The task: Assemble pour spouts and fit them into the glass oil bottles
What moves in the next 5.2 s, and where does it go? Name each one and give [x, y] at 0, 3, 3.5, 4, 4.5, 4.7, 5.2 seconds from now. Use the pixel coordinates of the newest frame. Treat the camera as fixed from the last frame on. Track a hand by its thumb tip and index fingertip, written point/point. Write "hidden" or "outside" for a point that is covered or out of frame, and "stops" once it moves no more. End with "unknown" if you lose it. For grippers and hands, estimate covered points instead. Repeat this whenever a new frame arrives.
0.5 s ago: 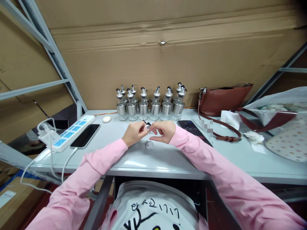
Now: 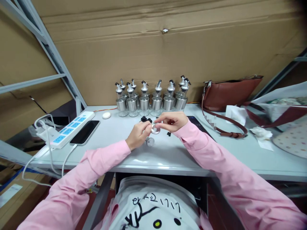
silver pour spout: hidden [122, 127] [122, 127] [122, 127] [122, 127] [121, 128] [145, 136]
clear round collar: [155, 129] [154, 137] stops

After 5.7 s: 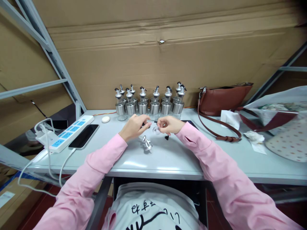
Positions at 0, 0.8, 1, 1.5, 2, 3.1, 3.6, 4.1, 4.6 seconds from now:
silver pour spout: [148, 147] [151, 124] [152, 124] [152, 124] [152, 126] [151, 124] [154, 126] stops
clear round collar: [156, 130] [162, 143] stops
small black spout cap: [166, 138] [166, 138] [166, 138] [166, 138] [166, 137] [159, 118] stops
left hand: [151, 124]/[150, 122] [154, 131]/[152, 123] [153, 131]/[152, 124] [154, 132]/[152, 125] [153, 133]/[153, 126] [151, 134]/[152, 124] [153, 135]/[155, 125] [152, 134]/[156, 125] [152, 133]/[156, 123]
right hand: [160, 131]/[160, 129] [154, 126]/[156, 124] [152, 126]/[155, 124] [159, 117]/[160, 120] [167, 134]/[165, 134] [161, 117]/[159, 116] [162, 116]/[160, 117] [161, 117]/[160, 118] [158, 117]/[154, 121]

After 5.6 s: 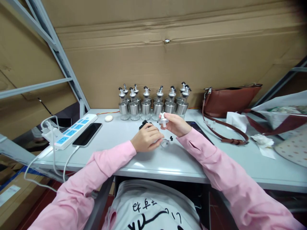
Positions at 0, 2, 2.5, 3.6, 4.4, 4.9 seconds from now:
black ribbed stopper: hidden [142, 128] [142, 127] [157, 123] stops
left hand: [161, 139]/[163, 138] [139, 83]/[136, 67] [141, 129]/[144, 126] [154, 128]/[157, 123] [154, 127]/[156, 126] [153, 125]/[154, 124]
right hand: [163, 114]/[159, 118] [165, 111]/[161, 115] [165, 112]/[164, 115] [166, 115]/[162, 119] [167, 113]/[165, 114] [167, 112]/[166, 111]

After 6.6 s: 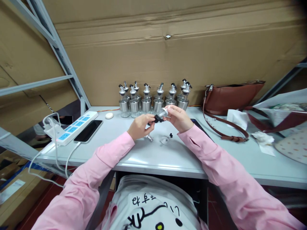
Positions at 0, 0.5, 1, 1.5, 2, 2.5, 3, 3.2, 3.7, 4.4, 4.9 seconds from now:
left hand: [153, 123]/[155, 122] [153, 123]/[155, 122] [153, 123]/[155, 122] [153, 123]/[155, 122] [153, 123]/[154, 121] [152, 122]/[154, 120] [151, 121]/[153, 120] [152, 121]/[153, 120] [149, 118]/[150, 118] [151, 116]/[149, 116] [154, 120]/[152, 116]
right hand: [166, 109]/[165, 110] [167, 109]/[165, 110] [167, 109]/[165, 110] [166, 109]/[165, 110] [165, 110]/[163, 111] [164, 111]/[163, 111] [163, 113]/[162, 112] [163, 113]/[162, 112] [161, 115]/[161, 111] stops

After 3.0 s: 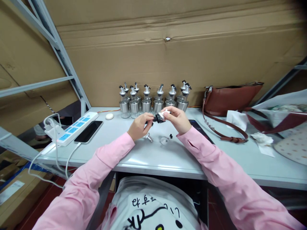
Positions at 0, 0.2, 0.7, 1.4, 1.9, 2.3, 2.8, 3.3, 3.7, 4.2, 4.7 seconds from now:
left hand: [151, 122]/[153, 121] [152, 121]/[153, 120] [149, 119]/[150, 118] [151, 117]/[149, 117] [154, 121]/[152, 117] [153, 120]/[152, 115] [153, 116]/[152, 114] [152, 116]/[151, 114] [154, 119]/[152, 114] [154, 119]/[153, 115] [155, 121]/[153, 118]
right hand: [163, 113]/[162, 113] [163, 114]/[162, 112] [161, 116]/[161, 112] [160, 119]/[162, 114] [160, 117]/[160, 113] [160, 118]/[162, 114] [158, 120]/[160, 117] [158, 119]/[158, 118] [159, 117]/[159, 116] [159, 121]/[162, 118] [157, 121]/[159, 120]

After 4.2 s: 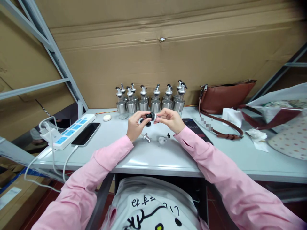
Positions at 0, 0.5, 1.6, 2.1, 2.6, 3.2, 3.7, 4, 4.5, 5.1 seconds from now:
black ribbed stopper: [151, 116] [151, 119] [150, 117] [150, 119] [150, 121] [152, 120] [151, 121] [152, 121] stops
left hand: [151, 119]/[150, 115] [152, 121]/[150, 118] [152, 121]/[151, 115] [152, 122]/[150, 117] [155, 124]/[151, 121] [151, 124]/[153, 119] [153, 125]/[153, 121] [152, 123]/[149, 122] [152, 124]/[149, 128] [152, 127]/[150, 129]
right hand: [156, 120]/[159, 118] [154, 121]/[157, 120] [155, 120]/[159, 117] [154, 121]/[156, 119] [154, 122]/[157, 121] [156, 117]/[157, 118] [153, 123]/[152, 118] [153, 123]/[152, 118] [154, 124]/[151, 119] [155, 128]/[148, 121]

